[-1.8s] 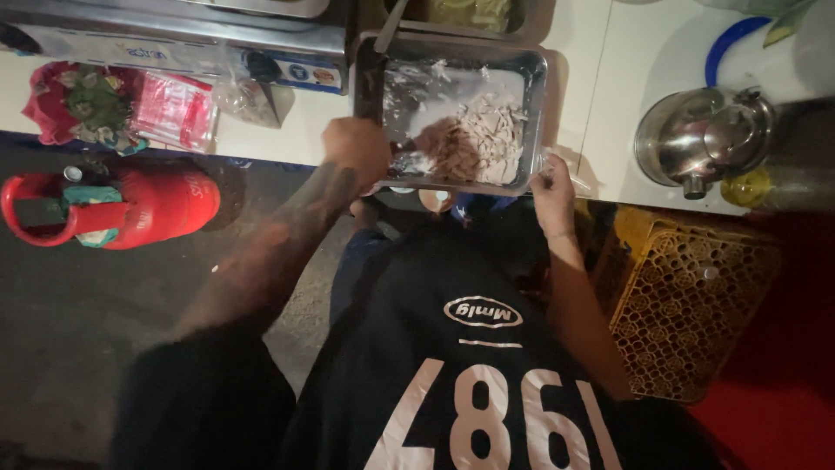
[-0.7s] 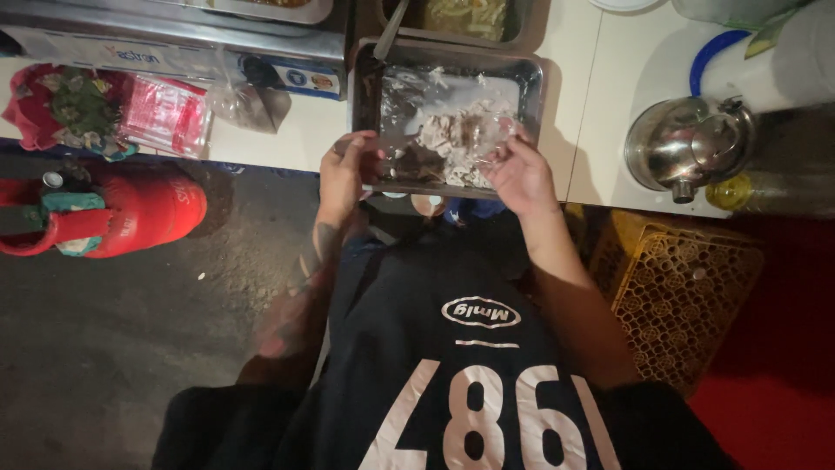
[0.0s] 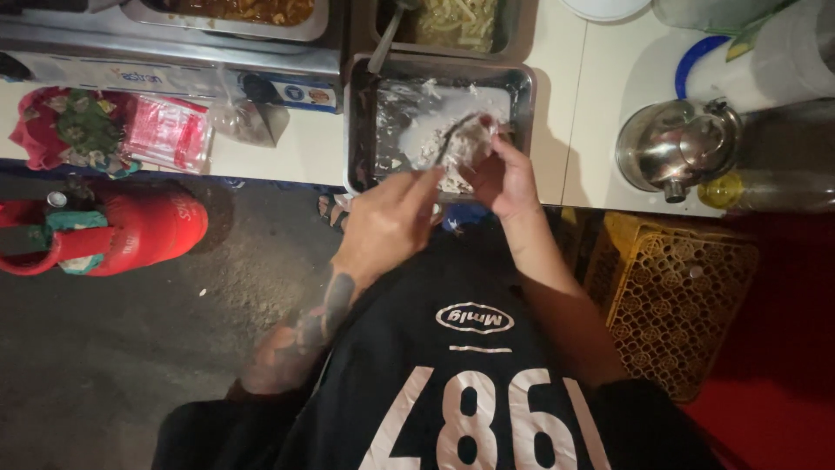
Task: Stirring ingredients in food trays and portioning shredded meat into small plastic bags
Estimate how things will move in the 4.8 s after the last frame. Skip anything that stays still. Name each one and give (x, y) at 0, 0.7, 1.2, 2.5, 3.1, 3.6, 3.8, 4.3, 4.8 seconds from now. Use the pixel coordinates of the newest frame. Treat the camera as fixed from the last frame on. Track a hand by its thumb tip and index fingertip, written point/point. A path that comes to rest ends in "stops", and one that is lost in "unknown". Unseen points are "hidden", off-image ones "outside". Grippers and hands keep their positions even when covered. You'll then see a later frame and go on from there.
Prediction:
metal serving spoon: (445, 144) (412, 156) (443, 140) (425, 153) (432, 122) (471, 140) (466, 136) (411, 172) (425, 160)
small clear plastic bag: (478, 141) (515, 145) (482, 131) (523, 138) (512, 131) (496, 122) (494, 123) (519, 125) (527, 130)
left hand: (429, 202)/(439, 172) (384, 149)/(390, 147) (418, 159)/(424, 147) (412, 135)/(419, 137) (393, 124)/(403, 119) (461, 177)/(472, 156) (458, 175)/(466, 155) (395, 163)/(399, 159) (412, 154)/(422, 151)
right hand: (493, 133)/(490, 128) (537, 141)/(532, 124) (491, 122)/(487, 108) (552, 133)/(542, 117) (540, 124)/(533, 109) (513, 115)/(508, 104) (511, 115)/(503, 98) (547, 118)/(541, 106) (554, 123)/(548, 106)

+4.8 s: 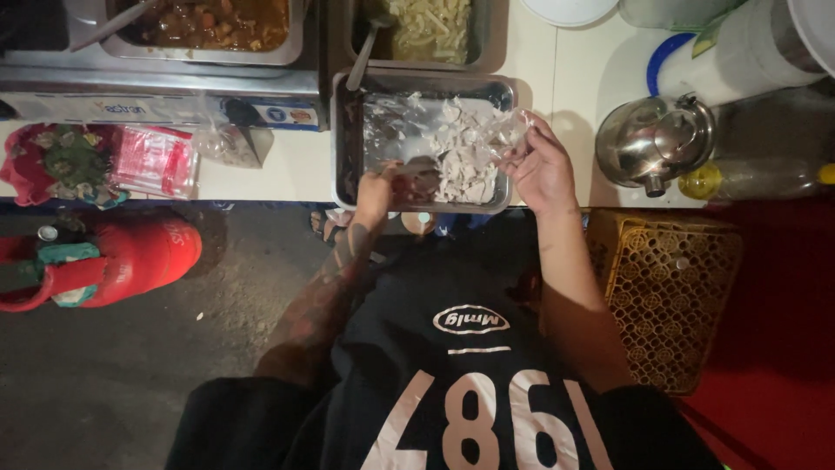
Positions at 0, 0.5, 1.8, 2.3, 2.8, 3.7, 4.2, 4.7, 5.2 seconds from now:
metal serving spoon: (410, 172) (425, 141) (431, 146) (397, 160) (401, 133) (419, 137) (442, 151) (405, 119) (434, 149)
small clear plastic bag: (506, 137) (482, 139) (470, 136) (467, 134) (511, 142) (501, 140) (469, 131) (485, 131) (535, 139)
left hand: (397, 167)/(407, 164) (385, 147)/(395, 143) (406, 173)/(415, 155) (357, 180)/(366, 166) (380, 139)/(383, 131) (379, 142)/(391, 137) (433, 188)/(446, 169) (390, 148)/(393, 132) (423, 144)/(429, 144)
right hand: (530, 129)/(524, 113) (499, 134)/(492, 114) (491, 127)/(485, 105) (490, 127)/(485, 105) (542, 135)/(536, 110) (522, 135)/(518, 110) (482, 133)/(476, 107) (509, 126)/(504, 101) (573, 132)/(570, 106)

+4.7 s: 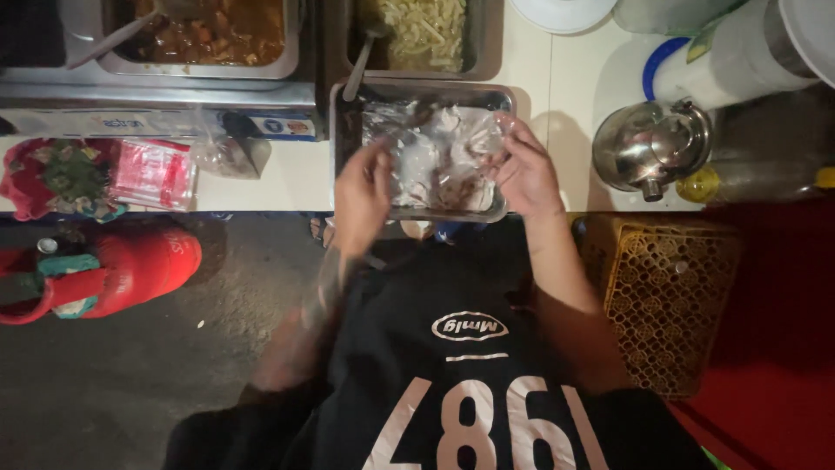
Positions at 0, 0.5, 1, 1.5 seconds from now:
metal serving spoon: (402, 132) (432, 157) (420, 152) (458, 162)
small clear plastic bag: (483, 141) (532, 148) (516, 151) (479, 144)
left hand: (387, 160)/(390, 144) (420, 152)/(427, 152) (389, 152)/(398, 147) (427, 203)/(454, 176)
right hand: (506, 136)/(501, 111) (570, 141)/(567, 115) (547, 141)/(544, 116) (499, 144)/(491, 117)

